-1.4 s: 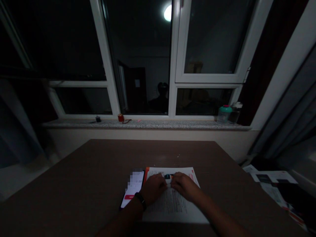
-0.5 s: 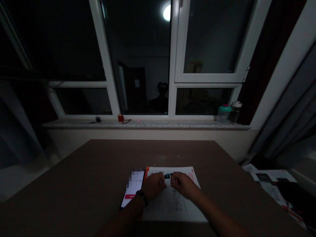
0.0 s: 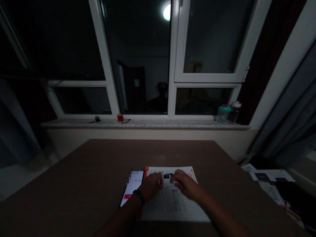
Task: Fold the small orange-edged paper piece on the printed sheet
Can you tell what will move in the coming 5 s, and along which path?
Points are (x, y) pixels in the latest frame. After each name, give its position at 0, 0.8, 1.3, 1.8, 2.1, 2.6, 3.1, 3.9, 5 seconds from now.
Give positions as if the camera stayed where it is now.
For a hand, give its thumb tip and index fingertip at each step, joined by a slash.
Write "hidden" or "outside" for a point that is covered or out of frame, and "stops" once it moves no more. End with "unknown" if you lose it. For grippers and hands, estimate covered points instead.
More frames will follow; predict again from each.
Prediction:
left hand: (159, 186)/(161, 185) (159, 190)/(169, 187) (160, 180)/(163, 184) (163, 189)/(169, 181) (163, 188)/(167, 183) (163, 189)/(168, 185) (165, 185)/(167, 182) (165, 183)/(166, 181) (162, 188)/(166, 182)
right hand: (176, 185)/(172, 184) (176, 186)/(170, 183) (172, 195)/(167, 188) (172, 196)/(167, 191) (173, 193)/(168, 187) (171, 189)/(171, 190) (172, 184)/(172, 187) (175, 184)/(173, 183) (171, 185)/(167, 180)

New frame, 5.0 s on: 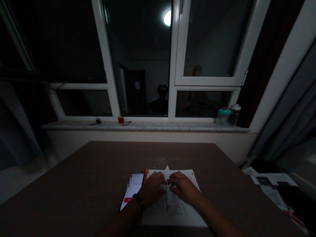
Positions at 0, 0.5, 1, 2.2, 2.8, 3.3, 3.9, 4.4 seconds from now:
left hand: (163, 192)/(167, 186) (162, 192)/(167, 182) (163, 194)/(167, 183) (163, 193)/(169, 188) (163, 192)/(168, 187) (165, 190)/(169, 185) (165, 187)/(166, 186) (164, 183)/(166, 185)
right hand: (171, 189)/(167, 183) (172, 190)/(169, 187) (173, 193)/(169, 186) (173, 193)/(171, 191) (173, 185)/(172, 189) (172, 187)/(171, 185) (172, 187)/(171, 186) (171, 184)/(172, 188)

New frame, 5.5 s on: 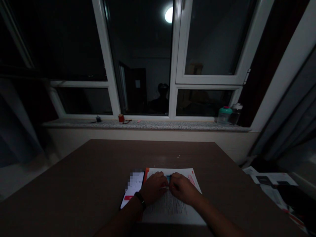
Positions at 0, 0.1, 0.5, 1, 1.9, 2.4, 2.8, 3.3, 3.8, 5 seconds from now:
small orange-edged folded paper: (168, 187) (168, 187) (166, 186) (166, 186) (168, 195) (168, 197) (168, 198) (168, 197) (170, 191) (166, 192)
left hand: (165, 189)/(166, 187) (164, 189)/(166, 187) (164, 188)/(168, 184) (164, 188)/(167, 184) (167, 187)/(169, 187) (166, 190)/(168, 188) (168, 192)/(169, 188) (168, 189)/(169, 184) (165, 188)/(167, 178) (165, 185)/(166, 183)
right hand: (173, 188)/(172, 191) (173, 188)/(172, 190) (172, 183)/(172, 187) (173, 182)/(171, 184) (173, 192)/(170, 186) (174, 196)/(170, 191) (173, 197)/(171, 189) (173, 194)/(172, 186) (172, 197)/(167, 186) (171, 189)/(172, 185)

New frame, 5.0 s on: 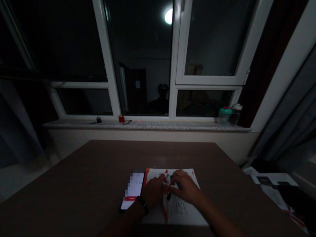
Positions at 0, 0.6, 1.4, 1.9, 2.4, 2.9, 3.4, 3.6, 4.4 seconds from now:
left hand: (165, 186)/(166, 184) (165, 189)/(164, 177) (165, 187)/(162, 187) (165, 183)/(165, 183) (166, 189)/(166, 187) (162, 188)/(166, 190) (166, 191)/(167, 190) (167, 192)/(168, 188) (160, 190)/(167, 187)

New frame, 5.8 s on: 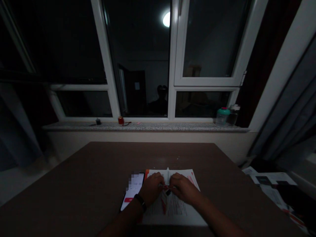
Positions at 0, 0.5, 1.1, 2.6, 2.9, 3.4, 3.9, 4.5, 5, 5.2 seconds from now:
left hand: (162, 186)/(163, 187) (162, 186)/(165, 189) (163, 192)/(165, 189) (166, 190)/(167, 187) (167, 184)/(170, 188) (166, 187)/(163, 185) (163, 190)/(164, 184) (163, 189)/(164, 182) (162, 190)/(165, 183) (162, 189)/(163, 187)
right hand: (172, 188)/(171, 191) (173, 189)/(171, 192) (172, 192)/(171, 191) (172, 183)/(172, 184) (171, 183)/(171, 182) (173, 191)/(167, 190) (175, 187)/(174, 184) (174, 187)/(174, 186) stops

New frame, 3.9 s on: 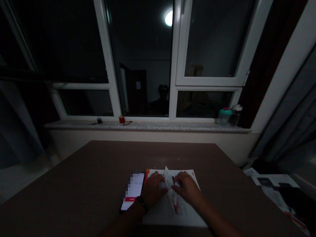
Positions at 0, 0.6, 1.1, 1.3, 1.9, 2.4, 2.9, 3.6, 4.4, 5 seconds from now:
small orange-edged folded paper: (170, 189) (169, 191) (169, 191) (168, 192) (169, 192) (169, 193) (169, 197) (169, 197) (171, 195) (171, 195)
left hand: (163, 190)/(164, 183) (163, 189)/(164, 182) (162, 190)/(165, 183) (162, 189)/(163, 187) (162, 186)/(163, 186) (162, 187)/(164, 187) (162, 185)/(166, 189) (164, 195)/(167, 190) (167, 196)/(165, 187) (167, 196)/(166, 189)
right hand: (175, 187)/(174, 184) (174, 187)/(174, 186) (174, 187)/(174, 185) (175, 186)/(174, 187) (174, 185)/(175, 188) (174, 186)/(174, 187) (173, 187)/(171, 190) stops

